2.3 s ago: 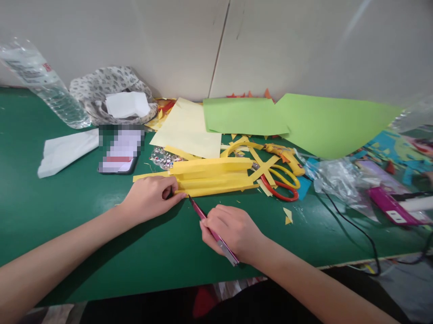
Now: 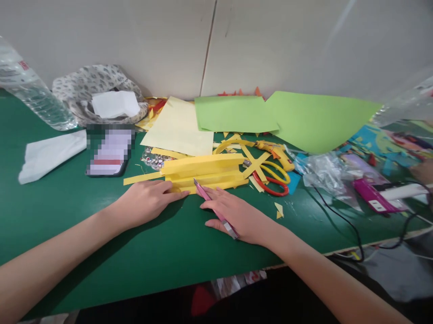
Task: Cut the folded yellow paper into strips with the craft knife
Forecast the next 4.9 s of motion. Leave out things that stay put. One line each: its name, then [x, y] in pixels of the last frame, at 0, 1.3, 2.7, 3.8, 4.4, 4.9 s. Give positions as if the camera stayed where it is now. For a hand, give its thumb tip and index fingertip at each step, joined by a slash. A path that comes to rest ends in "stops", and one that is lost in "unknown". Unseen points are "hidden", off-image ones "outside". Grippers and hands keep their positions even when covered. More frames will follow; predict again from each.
pink craft knife: [216, 211] [237, 185] [241, 196] [240, 209] [250, 205] [215, 212]
left hand: [168, 195]/[186, 193] [176, 208]/[194, 202] [176, 207]/[191, 200] [176, 207]/[192, 200] [176, 211]/[193, 199] [180, 214]/[193, 199]
right hand: [207, 224]/[202, 209] [221, 189]/[229, 186] [243, 195]/[232, 200] [229, 208]/[230, 211] [238, 203]/[238, 206] [206, 217]/[204, 214]

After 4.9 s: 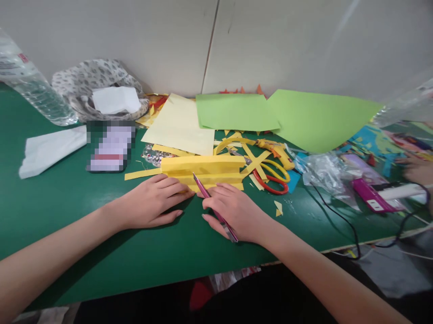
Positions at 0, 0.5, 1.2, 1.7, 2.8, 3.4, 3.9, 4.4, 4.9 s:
pink craft knife: [215, 209] [213, 210] [248, 209] [256, 206] [227, 196] [230, 205] [240, 196] [226, 179] [228, 183]
folded yellow paper: [203, 174] [202, 174] [202, 174] hidden [214, 173] [216, 176] [214, 184] [215, 173] [214, 177]
left hand: [181, 210]/[193, 196] [170, 200]/[166, 199] [165, 197]/[160, 201] unknown
right hand: [206, 214]/[204, 211] [204, 208]/[205, 212] [236, 203]/[237, 208] [243, 198]/[243, 201] [225, 193]/[217, 200] [217, 204]/[221, 207] [232, 183]/[213, 194] [195, 186]/[200, 188] [202, 187]/[206, 190]

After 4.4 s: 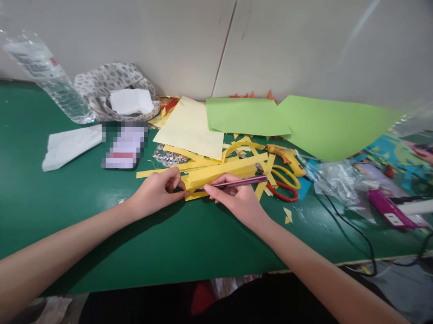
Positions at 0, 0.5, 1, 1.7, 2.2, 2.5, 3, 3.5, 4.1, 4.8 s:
pink craft knife: [236, 183] [238, 187] [224, 190] [231, 188] [250, 185] [260, 183] [272, 182] [246, 188] [226, 189] [236, 185]
folded yellow paper: [225, 176] [224, 180] [225, 179] [223, 181] [226, 184] [227, 185] [229, 186] [226, 183] stops
left hand: [185, 192]/[170, 187] [184, 195]/[171, 187] [182, 198]/[168, 189] stops
right hand: [205, 188]/[210, 190] [212, 190]/[215, 192] [202, 191]/[211, 194] [211, 190]/[220, 190] [230, 187]/[231, 181] [239, 185]/[241, 181] [246, 183]/[247, 180] [226, 190]/[227, 188] [213, 191]/[212, 192] [223, 187]/[221, 184]

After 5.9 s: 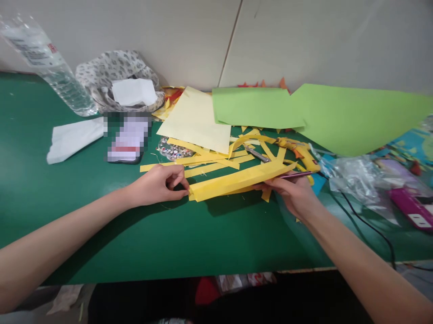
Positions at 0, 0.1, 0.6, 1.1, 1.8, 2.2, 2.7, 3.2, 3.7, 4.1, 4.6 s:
pink craft knife: [284, 178] [284, 177] [236, 183] [232, 184] [247, 181] [261, 179] [277, 177] [281, 174] [289, 173] [297, 170] [308, 167]
folded yellow paper: [237, 181] [238, 181] [230, 176] [230, 176] [232, 178] [233, 179] [234, 179] [235, 178] [235, 179] [236, 179] [237, 183]
right hand: [262, 178]/[263, 170] [262, 178]/[261, 171] [223, 184]/[221, 186] [219, 187]/[215, 188] [232, 183]/[233, 187] [246, 179]/[245, 178] [257, 179]/[256, 174] [264, 177]/[263, 174] [272, 177]/[271, 174] [279, 175]/[275, 170] [286, 172]/[287, 169]

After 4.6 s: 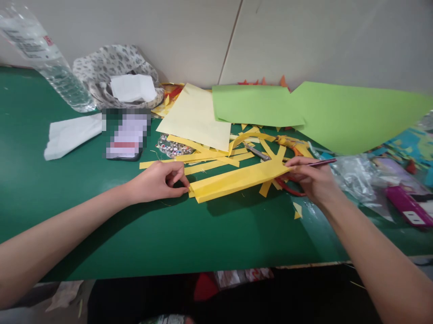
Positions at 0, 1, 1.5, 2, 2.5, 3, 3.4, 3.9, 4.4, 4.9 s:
pink craft knife: [308, 165] [285, 163] [247, 183] [237, 188] [232, 189] [232, 189] [232, 189] [233, 188] [237, 187] [232, 189]
folded yellow paper: [237, 180] [233, 169] [229, 170] [233, 176] stops
left hand: [184, 189]/[169, 182] [188, 186]/[180, 182] [187, 191]/[180, 183] [186, 189]/[178, 183] [184, 191]/[176, 180] [185, 191]/[175, 179] stops
right hand: [286, 169]/[286, 166] [278, 159]/[270, 161] [224, 186]/[224, 186] [212, 189]/[220, 191] [209, 190]/[216, 191] [209, 190]/[216, 191] [209, 190]/[215, 193] [212, 189]/[219, 192] [214, 187]/[223, 191] [209, 190]/[215, 192]

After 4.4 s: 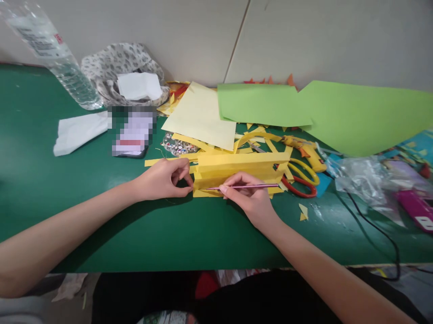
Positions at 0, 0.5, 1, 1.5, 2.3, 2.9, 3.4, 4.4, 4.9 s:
pink craft knife: [243, 187] [237, 188] [243, 186] [242, 187] [245, 186] [245, 186] [249, 186] [252, 187] [247, 190]

